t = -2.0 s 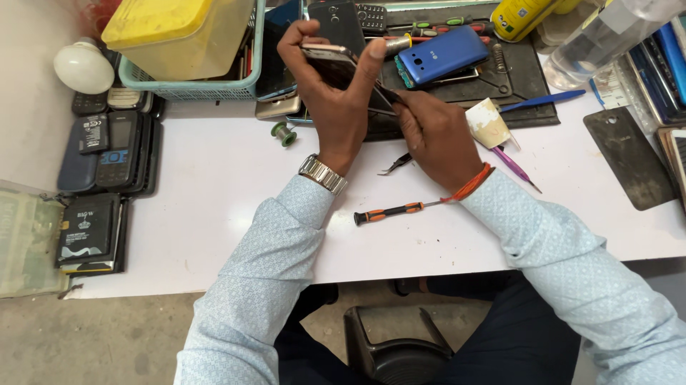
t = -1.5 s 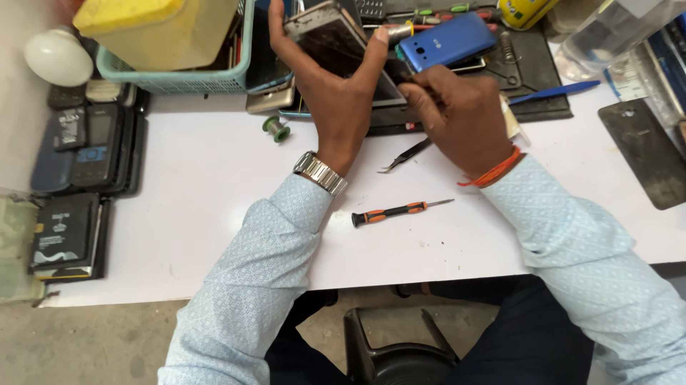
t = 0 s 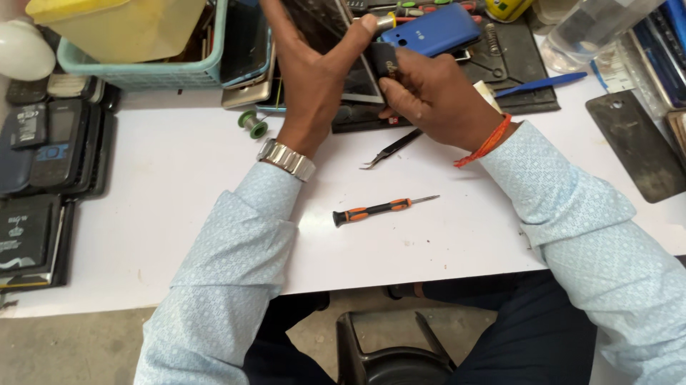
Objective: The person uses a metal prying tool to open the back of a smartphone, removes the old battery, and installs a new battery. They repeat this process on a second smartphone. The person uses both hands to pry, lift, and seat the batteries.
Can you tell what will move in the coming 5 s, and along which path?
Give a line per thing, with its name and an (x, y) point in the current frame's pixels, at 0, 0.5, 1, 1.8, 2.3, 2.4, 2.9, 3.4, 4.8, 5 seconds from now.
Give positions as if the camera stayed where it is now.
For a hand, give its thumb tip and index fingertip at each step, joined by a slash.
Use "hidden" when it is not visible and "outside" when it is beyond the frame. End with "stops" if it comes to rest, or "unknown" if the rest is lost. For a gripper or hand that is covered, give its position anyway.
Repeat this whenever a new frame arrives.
white smartphone with cracked screen: (334, 37) (353, 30) (356, 41) (346, 38) (379, 39) (379, 39) (375, 34) (362, 29) (315, 19) (318, 19)
flat black metal prying tool: (386, 62) (403, 52) (398, 66) (411, 64) (419, 63) (420, 63) (418, 65) (409, 72) (379, 125) (409, 80)
left hand: (366, 27)/outside (387, 57)/outside (389, 73)/(328, 11) (387, 56)/(356, 23) (403, 61)/(377, 20) (406, 59)/(381, 22) (401, 53)/(380, 26) (395, 50)/(376, 27) (330, 26)/(338, 28) (338, 30)/(341, 26)
right hand: (384, 85)/(386, 85) (401, 75)/(409, 77) (398, 89)/(402, 78) (396, 91)/(417, 98) (417, 92)/(431, 108) (417, 92)/(434, 111) (410, 97)/(438, 116) (400, 101)/(423, 113) (364, 133)/(393, 123) (401, 82)/(411, 68)

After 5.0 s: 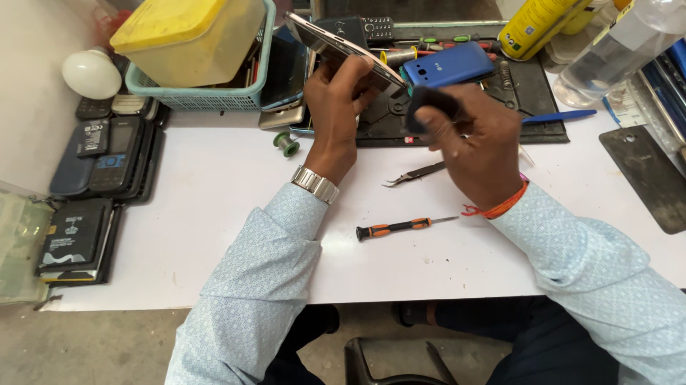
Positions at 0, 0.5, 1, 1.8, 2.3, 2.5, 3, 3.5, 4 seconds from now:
white smartphone with cracked screen: (346, 53) (358, 54) (364, 49) (366, 53) (357, 57) (357, 58) (353, 58) (352, 59) (347, 66)
flat black metal prying tool: (429, 109) (436, 91) (437, 93) (419, 101) (423, 116) (420, 117) (429, 115) (414, 114) (411, 113)
left hand: (364, 63)/(366, 60) (392, 66)/(377, 60) (401, 67)/(376, 56) (404, 69)/(375, 60) (389, 72)/(373, 71) (386, 74)/(371, 73) (373, 71)/(371, 66) (359, 73)/(364, 43) (358, 77)/(360, 55)
right hand: (422, 110)/(431, 98) (431, 97)/(441, 95) (437, 97)/(440, 94) (425, 113)/(426, 108) (416, 116)/(420, 113) (411, 119)/(420, 117) (410, 109)/(419, 107) (412, 123)/(428, 97) (412, 123)/(420, 113)

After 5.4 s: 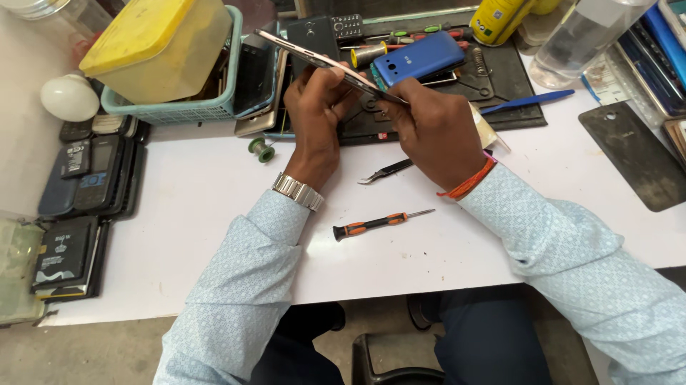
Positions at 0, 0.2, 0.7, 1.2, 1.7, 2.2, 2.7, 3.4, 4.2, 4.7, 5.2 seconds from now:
white smartphone with cracked screen: (322, 63) (321, 59) (326, 53) (334, 56) (349, 47) (348, 58) (346, 59) (347, 68) (357, 69) (323, 82) (318, 71)
flat black metal prying tool: (391, 98) (386, 97) (384, 106) (403, 104) (409, 100) (410, 115) (389, 123) (391, 120) (433, 80) (391, 116) (390, 111)
left hand: (333, 72)/(341, 68) (337, 70)/(339, 66) (338, 67)/(329, 43) (344, 67)/(331, 37) (364, 60)/(337, 33) (366, 58)/(358, 40) (363, 61)/(341, 20) (340, 55)/(347, 33) (340, 52)/(370, 45) (293, 61)/(345, 46) (290, 53)/(340, 30)
right hand: (381, 105)/(395, 98) (382, 107)/(395, 99) (381, 112)/(389, 103) (391, 106)/(399, 102) (406, 98)/(412, 96) (402, 109)/(408, 103) (395, 127)/(404, 109) (398, 120)/(406, 110) (446, 63)/(431, 93) (399, 104)/(394, 124) (400, 105)/(397, 126)

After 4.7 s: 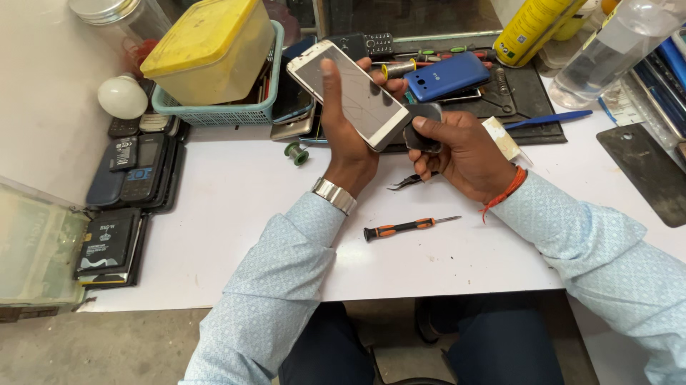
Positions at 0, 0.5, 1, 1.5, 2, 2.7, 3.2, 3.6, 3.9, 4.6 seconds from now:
white smartphone with cracked screen: (349, 94) (347, 84) (358, 80) (394, 90) (412, 80) (407, 106) (410, 117) (412, 132) (433, 98) (429, 76)
flat black metal prying tool: (422, 126) (423, 121) (453, 152) (439, 182) stops
orange and black screwdriver: (408, 226) (408, 226) (408, 226) (408, 226) (408, 226) (408, 226) (408, 226) (408, 226) (408, 226) (437, 276)
left hand: (325, 73)/(371, 62) (324, 66)/(368, 46) (318, 67)/(390, 37) (381, 78)/(425, 52) (425, 101)/(400, 54) (414, 95)/(405, 69) (417, 107)/(410, 71) (408, 90)/(411, 69) (404, 90)/(411, 94) (410, 88)/(416, 91)
right hand: (421, 118)/(415, 136) (422, 119)/(418, 138) (449, 156)/(441, 156) (463, 89)/(410, 114) (430, 120)/(415, 97) (424, 153)/(402, 101) (432, 154)/(405, 112) (425, 126)/(415, 106) (451, 95)/(439, 79) (438, 305)/(427, 291)

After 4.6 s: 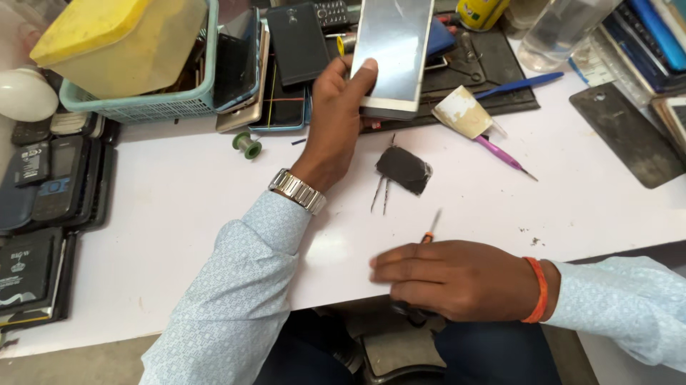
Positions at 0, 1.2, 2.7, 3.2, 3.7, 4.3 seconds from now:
white smartphone with cracked screen: (392, 48) (396, 90) (400, 98) (400, 100) (399, 99) (394, 101)
orange and black screwdriver: (418, 262) (423, 86) (432, 90) stops
left hand: (373, 63)/(380, 66) (370, 90)/(365, 43) (372, 105)/(368, 25) (368, 96)/(365, 27) (360, 92)/(366, 30) (354, 94)/(366, 30)
right hand: (422, 292)/(409, 278) (389, 116)/(386, 57) (391, 139)/(392, 55) (393, 140)/(394, 56) (396, 140)/(398, 57) (386, 142)/(394, 59)

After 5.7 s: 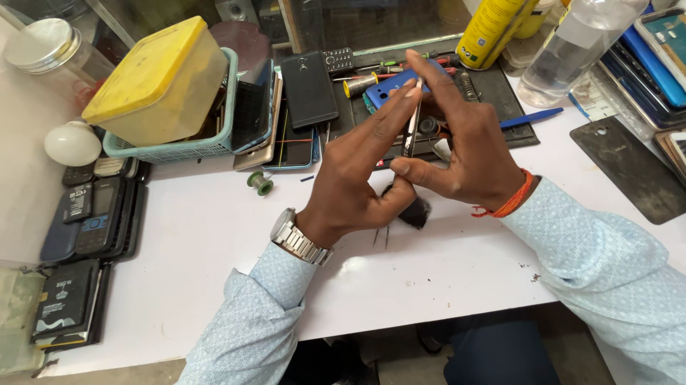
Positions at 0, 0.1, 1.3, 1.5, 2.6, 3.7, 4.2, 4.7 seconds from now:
white smartphone with cracked screen: (409, 134) (408, 133) (407, 135) (400, 141) (382, 161) (374, 164) (390, 132) (422, 111)
orange and black screwdriver: (434, 130) (432, 131) (420, 148) (414, 155) (397, 174) (395, 175) (422, 131) (451, 85)
left hand: (398, 171)/(412, 91) (395, 171)/(412, 95) (384, 161)/(408, 98) (374, 163)/(402, 103) (373, 173)/(381, 143) (362, 181)/(373, 148) (338, 124)/(326, 95) (403, 147)/(402, 109)
right hand: (394, 167)/(415, 55) (393, 168)/(414, 56) (376, 171)/(408, 92) (379, 179)/(400, 99) (365, 199)/(372, 119) (360, 200)/(364, 127) (362, 172)/(385, 88) (418, 90)/(432, 40)

